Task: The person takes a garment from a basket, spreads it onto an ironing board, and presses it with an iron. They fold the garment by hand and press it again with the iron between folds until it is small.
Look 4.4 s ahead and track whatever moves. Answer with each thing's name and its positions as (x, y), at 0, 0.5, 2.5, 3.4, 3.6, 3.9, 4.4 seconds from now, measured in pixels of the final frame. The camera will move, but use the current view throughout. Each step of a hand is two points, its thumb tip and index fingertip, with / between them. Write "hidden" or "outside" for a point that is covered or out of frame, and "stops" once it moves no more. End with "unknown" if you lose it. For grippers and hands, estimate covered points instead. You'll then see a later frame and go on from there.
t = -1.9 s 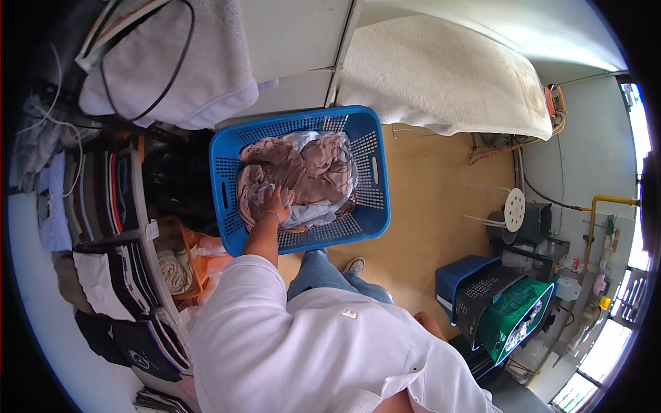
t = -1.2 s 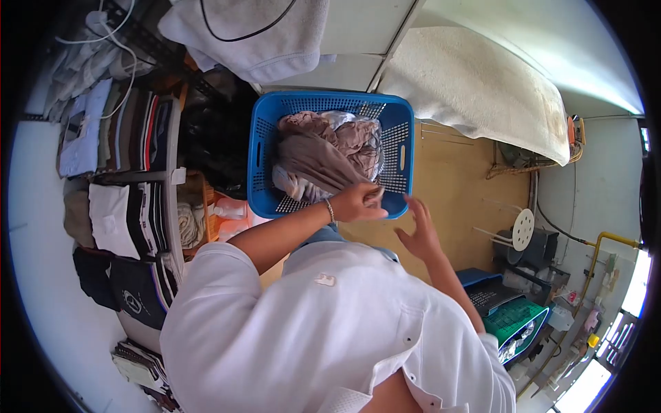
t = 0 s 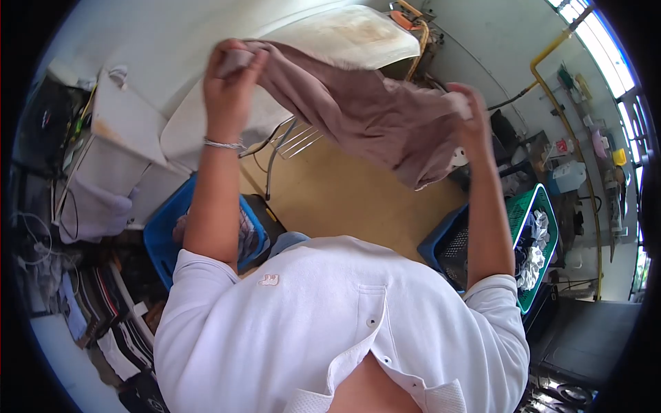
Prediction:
dusty pink garment: (367, 119) (366, 81) outside (336, 12) (321, 10) outside (332, 4)
left hand: (263, 49)/(243, 44) (340, 108)/(338, 70) (315, 22)/(302, 18) (310, 11)/outside (268, 2)/outside outside (284, 33)/(291, 24)
right hand: (457, 106)/(452, 83) (394, 74)/(382, 59) outside (350, 29)/(332, 28) (343, 3)/(339, 1) outside outside

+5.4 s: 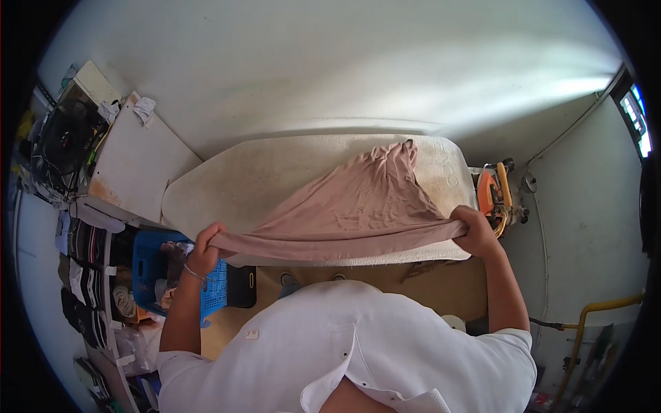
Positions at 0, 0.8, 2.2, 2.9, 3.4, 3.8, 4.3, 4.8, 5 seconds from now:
dusty pink garment: (351, 212) (313, 31) (324, 206) (325, 206) (327, 206) (326, 200) (321, 210) (322, 201) (328, 202)
left hand: (226, 240)/(227, 232) (118, 38)/(120, 22) (229, 271)/(233, 263) (246, 220)/(242, 224) (240, 256)/(236, 259) (247, 234)/(242, 236) (240, 249)/(233, 244) (243, 193)/(238, 191) (253, 159)/(247, 161)
right hand: (454, 230)/(454, 220) (523, 19)/(522, 4) (405, 274)/(404, 266) (403, 211)/(409, 211) (415, 249)/(420, 251) (412, 229)/(417, 229) (421, 243)/(424, 247) (415, 198)/(420, 198) (408, 164)/(414, 164)

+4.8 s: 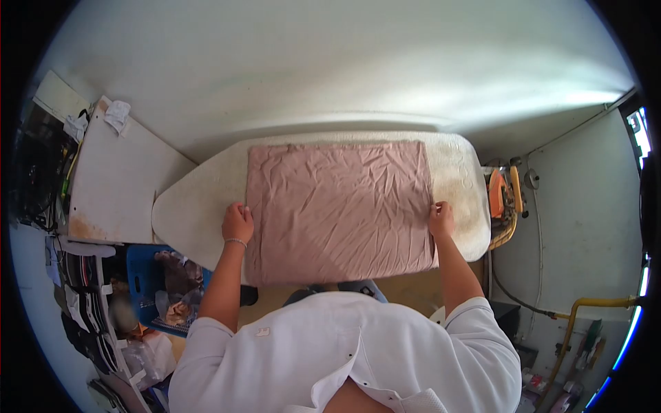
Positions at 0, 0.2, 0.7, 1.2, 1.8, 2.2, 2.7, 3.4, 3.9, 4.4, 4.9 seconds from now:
dusty pink garment: (339, 212) (343, 210) (344, 196) (340, 198) (341, 206) (340, 209) (349, 207) (341, 209) (318, 213) (303, 216) (305, 217)
orange iron with wooden handle: (502, 193) (502, 193) (502, 193) (502, 193) (502, 193) (502, 193) (502, 193) (502, 194) (391, 267) (264, 202) (262, 265)
left hand: (247, 206)/(240, 203) (253, 163)/(246, 165) (242, 137)/(239, 140) (247, 146)/(235, 137) (245, 256)/(234, 243) (246, 259)/(236, 243) (273, 255)/(258, 230) (244, 283)/(234, 284) (250, 280)/(253, 283) (249, 283)/(250, 286) (207, 237)/(212, 237)
right hand: (433, 204)/(437, 204) (425, 166)/(431, 165) (420, 125)/(423, 128) (418, 134)/(426, 134) (440, 238)/(444, 235) (439, 240)/(444, 237) (416, 230)/(426, 207) (512, 191)/(513, 190) (399, 267)/(395, 239) (259, 197)/(260, 182) (258, 272)/(257, 258)

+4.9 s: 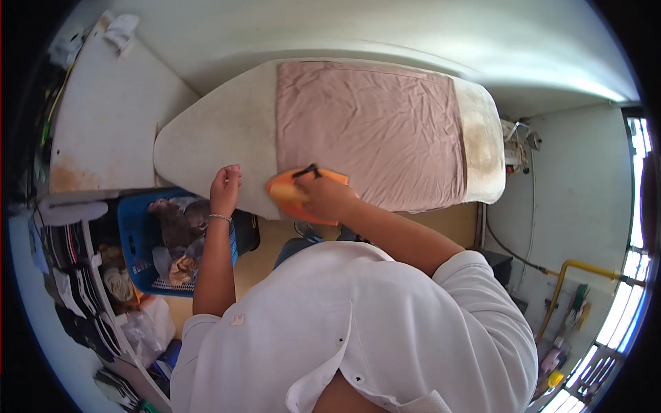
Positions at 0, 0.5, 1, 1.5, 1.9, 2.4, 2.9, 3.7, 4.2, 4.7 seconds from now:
dusty pink garment: (370, 136) (384, 140) (400, 136) (400, 130) (402, 128) (393, 133) (385, 132) (385, 129) (374, 128) (358, 124)
orange iron with wooden handle: (308, 194) (478, 166) (476, 198) (465, 149) (459, 86) (452, 87) (444, 86) (431, 77) (399, 68) (351, 64)
left hand: (234, 166)/(237, 167) (283, 165)/(272, 165) (375, 88)/(374, 79) (451, 76)/(446, 71) (424, 72)/(418, 68) (409, 73)/(401, 68) (395, 64)/(387, 59) (383, 61)/(373, 57) (337, 59)/(328, 57) (276, 59)/(268, 62)
right hand: (311, 200)/(306, 185) (487, 156)/(488, 157) (485, 197)/(488, 184) (473, 142)/(475, 140) (465, 72)/(465, 75) (457, 78)/(455, 73) (450, 80)/(447, 73) (435, 70)/(432, 64) (402, 61)/(401, 57) (350, 54)/(349, 48)

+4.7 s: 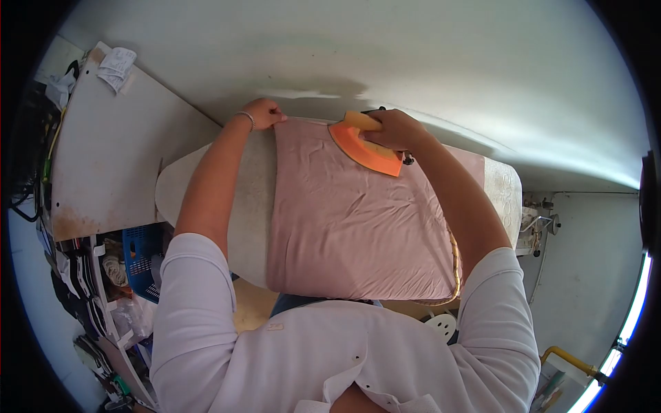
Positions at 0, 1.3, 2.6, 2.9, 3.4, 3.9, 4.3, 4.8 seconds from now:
dusty pink garment: (362, 212) (370, 228) (370, 228) (371, 213) (362, 216) (370, 211) (370, 211) (374, 206)
orange iron with wooden handle: (368, 144) (377, 175) (456, 227) (391, 249) (354, 169) (453, 236) (405, 281) (504, 265)
left hand: (287, 117)/(280, 116) (271, 195)/(265, 188) (229, 157)/(217, 142) (283, 128)/(271, 125) (283, 110)/(275, 107) (301, 223)/(293, 188) (294, 256)/(281, 228) (262, 276)/(253, 275)
right hand: (366, 137)/(368, 122) (379, 159)/(390, 155) (473, 207)/(471, 216) (392, 258)/(400, 236) (355, 156)/(365, 156) (463, 229)/(466, 223) (409, 291)/(422, 274) (521, 256)/(519, 262)

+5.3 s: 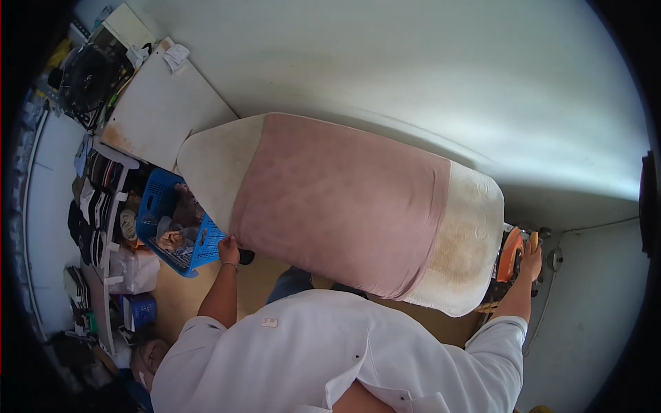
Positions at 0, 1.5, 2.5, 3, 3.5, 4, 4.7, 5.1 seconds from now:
dusty pink garment: (339, 204) (334, 228) (383, 53) (371, 95) (359, 143) (348, 192) (347, 203) (349, 209)
left hand: (232, 233)/(227, 235) (239, 269)/(236, 267) outside (260, 49)/(266, 49) (248, 103)/(253, 110) (258, 195)/(254, 195) (253, 188)/(250, 188) (284, 123)/(276, 126)
right hand: (528, 240)/(536, 245) (360, 328)/(363, 324) (552, 74)/(539, 71) (495, 93)/(486, 93) (474, 161)/(466, 162) (414, 252)/(414, 255) (428, 248)/(434, 247) (445, 167)/(451, 173)

